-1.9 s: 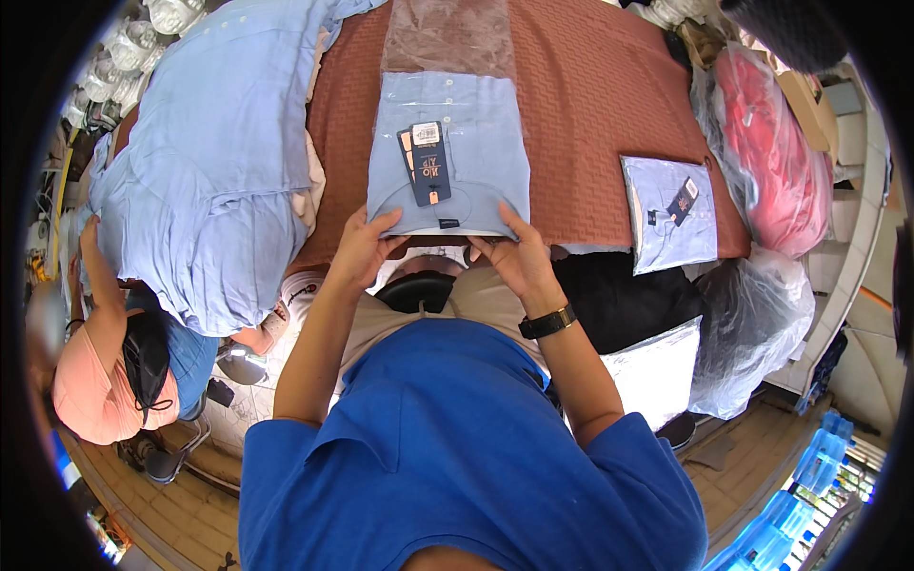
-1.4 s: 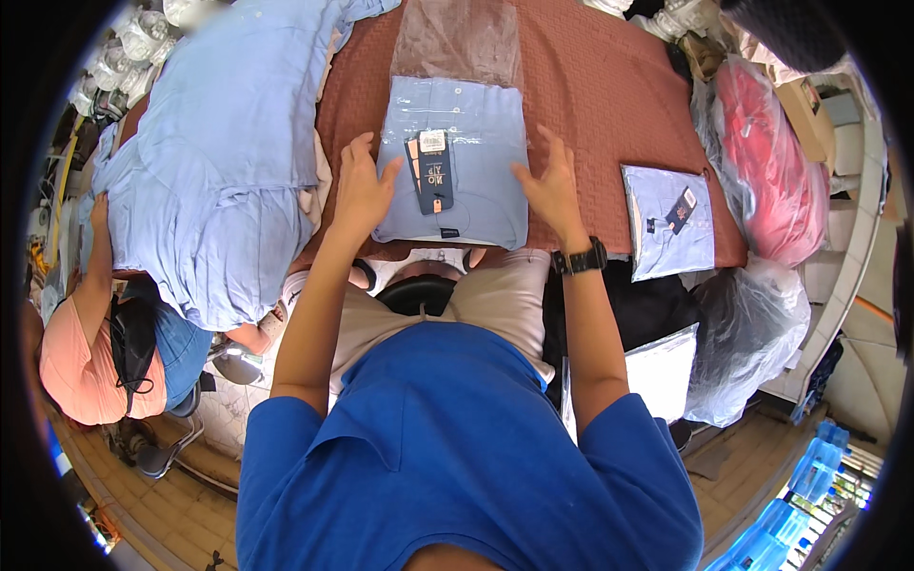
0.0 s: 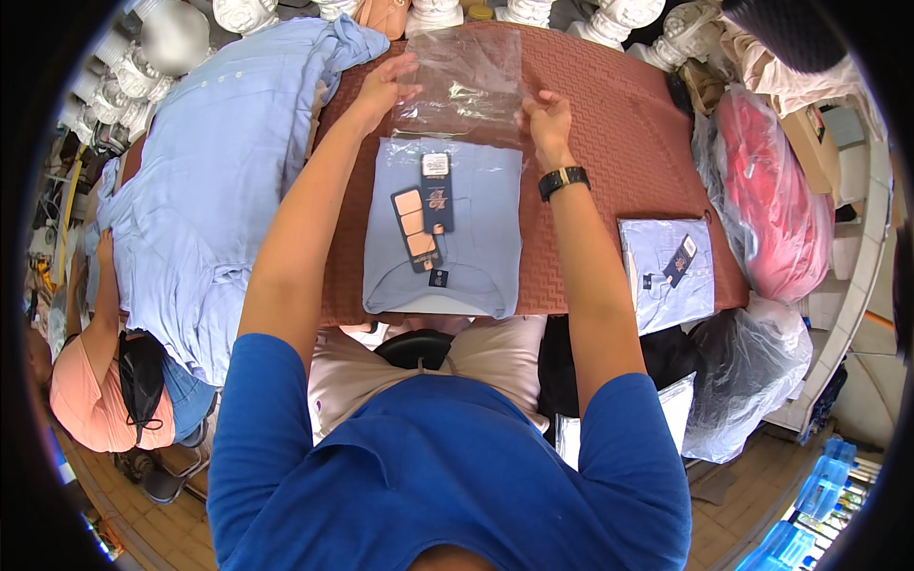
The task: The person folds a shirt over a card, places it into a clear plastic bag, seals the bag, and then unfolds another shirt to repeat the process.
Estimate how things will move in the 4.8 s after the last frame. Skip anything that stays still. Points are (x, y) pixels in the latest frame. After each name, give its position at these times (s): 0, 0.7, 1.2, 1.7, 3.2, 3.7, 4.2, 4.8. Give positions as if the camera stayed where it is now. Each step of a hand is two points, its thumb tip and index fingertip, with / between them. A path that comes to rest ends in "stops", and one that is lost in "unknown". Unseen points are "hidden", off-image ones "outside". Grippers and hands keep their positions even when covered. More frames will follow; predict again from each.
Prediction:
clear plastic bag: (460, 86) (540, 109) (549, 130) (552, 135) (674, 220) (667, 214) (664, 213) (685, 268)
left hand: (414, 85)/(415, 58) (476, 192)/(465, 169) (485, 199)/(478, 177) (476, 206)/(475, 191) (377, 271)/(368, 248) (375, 280)/(366, 256) (377, 303)/(373, 275) (362, 241)/(359, 234)
right hand: (526, 100)/(540, 95) (599, 125)/(599, 119) (535, 190)/(540, 173) (566, 140)/(569, 134) (728, 309)/(740, 313) (715, 302)/(723, 300) (707, 291)/(712, 294) (605, 252)/(611, 241)

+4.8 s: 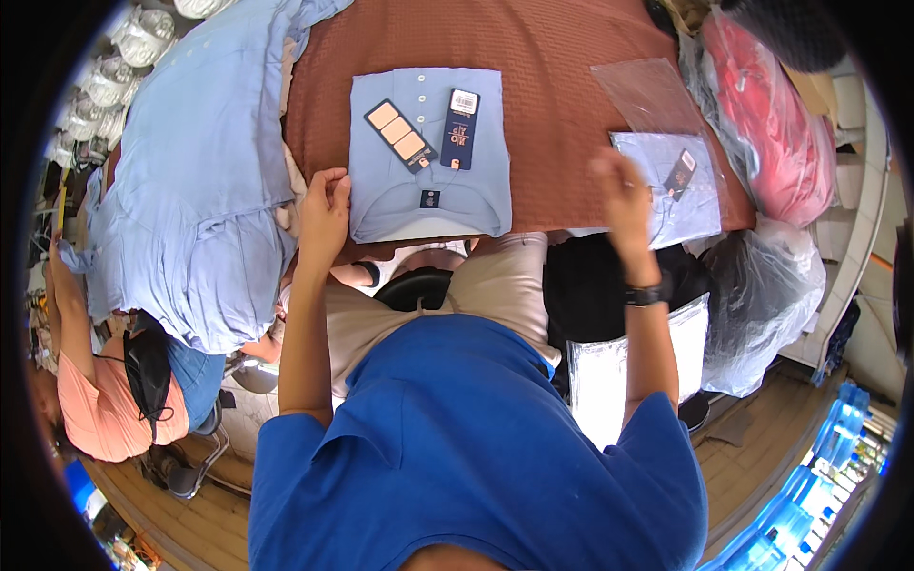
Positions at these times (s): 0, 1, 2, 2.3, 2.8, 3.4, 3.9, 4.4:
light blue shirt with tags: (430, 154) (429, 148) (435, 147) (432, 148) (427, 150) (437, 133) (431, 137) (453, 143)
beige cardboard card: hidden hidden hidden hidden hidden (466, 27) outside (441, 15)
left hand: (348, 179)/(344, 173) (358, 187)/(363, 189) (369, 190)/(349, 173) (375, 191)/(352, 159) (374, 201)/(379, 195) (403, 180)/(371, 165) (367, 226)/(382, 203) (382, 236)/(378, 230)
right hand: (601, 165)/(606, 154) (473, 196)/(480, 180) (511, 150)/(517, 139) (496, 161)/(504, 162) (471, 203)/(491, 136) (475, 25)/(455, 5) outside (476, 56)/(485, 28)

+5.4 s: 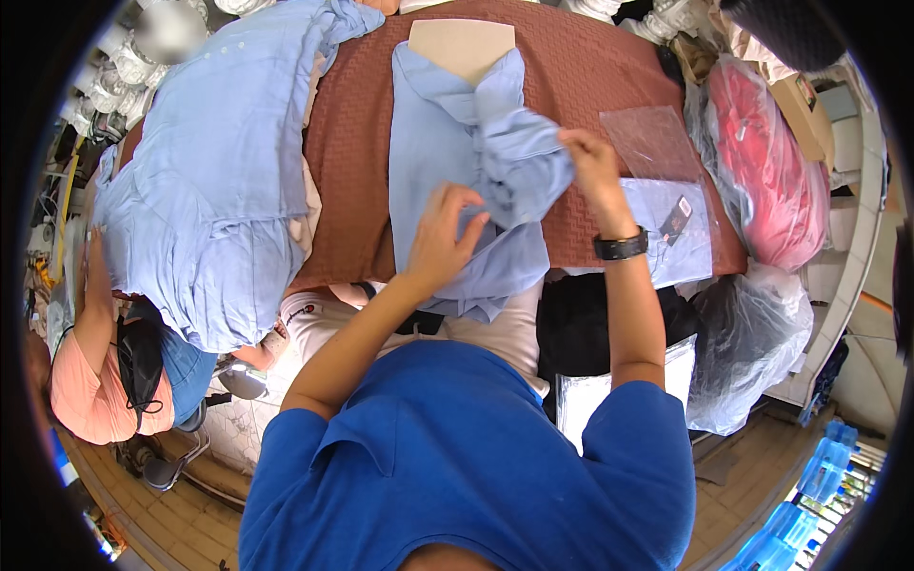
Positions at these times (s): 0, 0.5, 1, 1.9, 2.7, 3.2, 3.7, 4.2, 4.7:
light blue shirt with tags: (464, 171) (462, 168) (477, 184) (467, 190) (463, 192) (466, 172) (474, 176) (468, 181) (477, 177)
beige cardboard card: (463, 50) (463, 50) (463, 50) (463, 50) (463, 50) (463, 50) (463, 50) (520, 48) (709, 192)
left hand: (489, 220)/(481, 205) (521, 190)/(519, 167) (383, 95)/(376, 85) (411, 208)/(415, 193) (294, 278)/(290, 260) (342, 123)/(328, 110) (366, 86)/(359, 64) (337, 241)/(322, 231) (334, 290)/(326, 265)
right hand: (561, 136)/(554, 138) (561, 147)/(569, 145) (627, 134)/(623, 136) (530, 256)/(521, 250) (605, 293)/(610, 284) (578, 106)/(581, 93) (540, 85)/(555, 79) (552, 76)/(561, 81) (738, 238)/(732, 233)

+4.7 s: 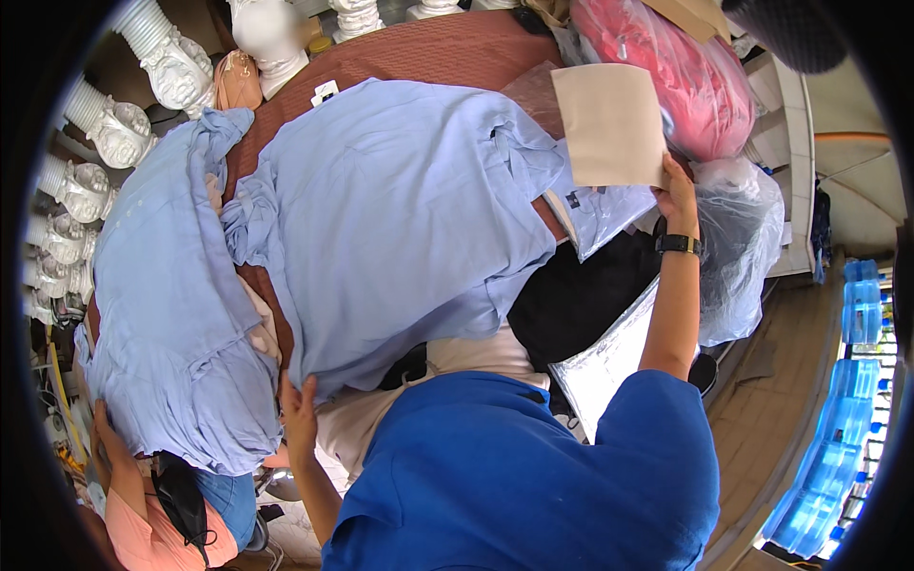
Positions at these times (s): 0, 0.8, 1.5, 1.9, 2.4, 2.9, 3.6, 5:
light blue shirt with tags: (393, 221) (373, 247) (344, 276) (371, 334) (320, 111) (267, 31) (395, 278) (381, 230)
beige cardboard card: (611, 126) (563, 120) stops
left hand: (315, 379)/(301, 360) (218, 378)/(236, 344) (156, 345)/(173, 310) (161, 425)/(162, 400) unknown
right hand: (666, 152)/(659, 150) (501, 263)/(516, 265) (510, 267)/(486, 261) (678, 181)/(655, 176) outside unknown

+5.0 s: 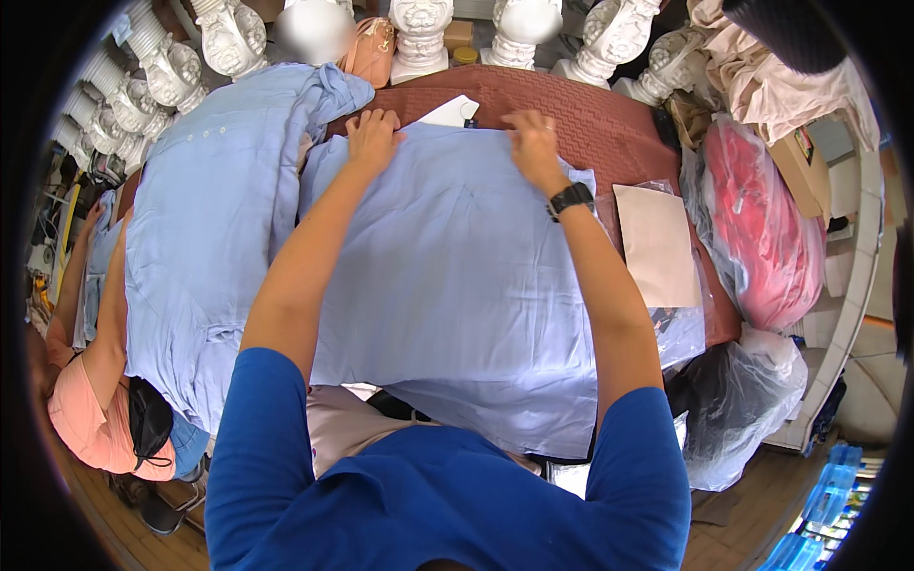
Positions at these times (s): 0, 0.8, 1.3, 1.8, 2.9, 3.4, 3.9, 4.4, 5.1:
light blue shirt with tags: (450, 271) (439, 268) (441, 269) (436, 272) (454, 280) (459, 281) (470, 278) (452, 293) (452, 293)
beige cardboard card: (657, 246) (657, 246) (657, 246) (657, 246) (657, 246) (657, 246) (645, 246) (663, 253) (463, 196)
left hand: (401, 133)/(396, 126) (394, 124)/(385, 121) (402, 128)/(390, 124) (391, 133)/(393, 118) (542, 213)/(539, 172) (546, 219)/(532, 173) (551, 201)/(543, 172) (514, 190)/(521, 167) (397, 171)/(388, 149)
right hand: (514, 131)/(506, 118) (421, 124)/(422, 118) (427, 127)/(412, 119) (418, 128)/(422, 111) (573, 177)/(572, 176) (560, 192)/(552, 183) (661, 217)/(691, 222) (701, 238)/(705, 244) (514, 175)/(531, 158)

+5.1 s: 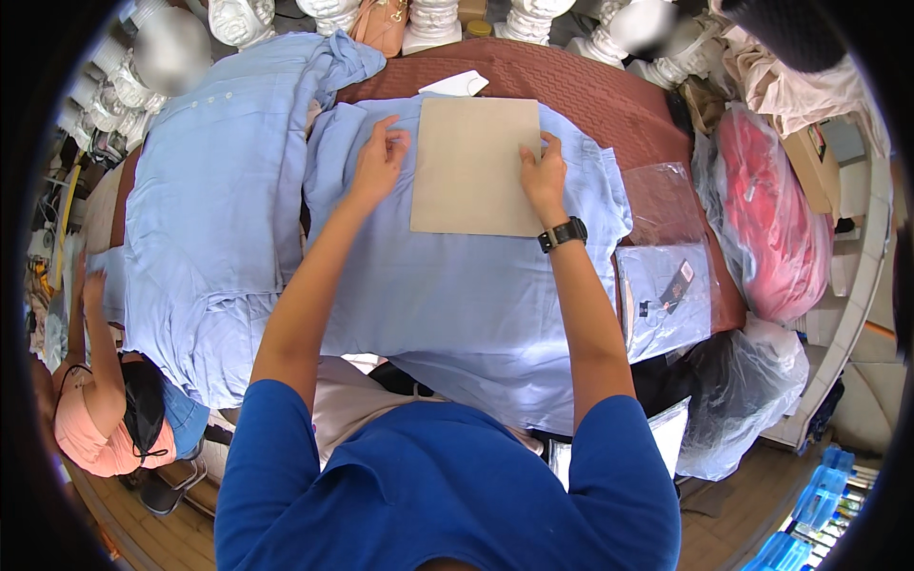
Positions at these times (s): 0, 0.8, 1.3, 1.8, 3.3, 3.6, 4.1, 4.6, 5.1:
left hand: (409, 140)/(400, 118) (426, 160)/(419, 143) (426, 162)/(415, 145) (428, 160)/(419, 147) (429, 163)/(420, 149) (431, 162)/(420, 149) (350, 159)/(311, 142) (356, 117)/(336, 113) (379, 128)/(380, 130)
right hand: (528, 148)/(546, 133) (519, 157)/(539, 143) (513, 158)/(536, 142) (515, 158)/(538, 141) (510, 156)/(534, 140) (482, 158)/(494, 129) (443, 167)/(443, 140) stops

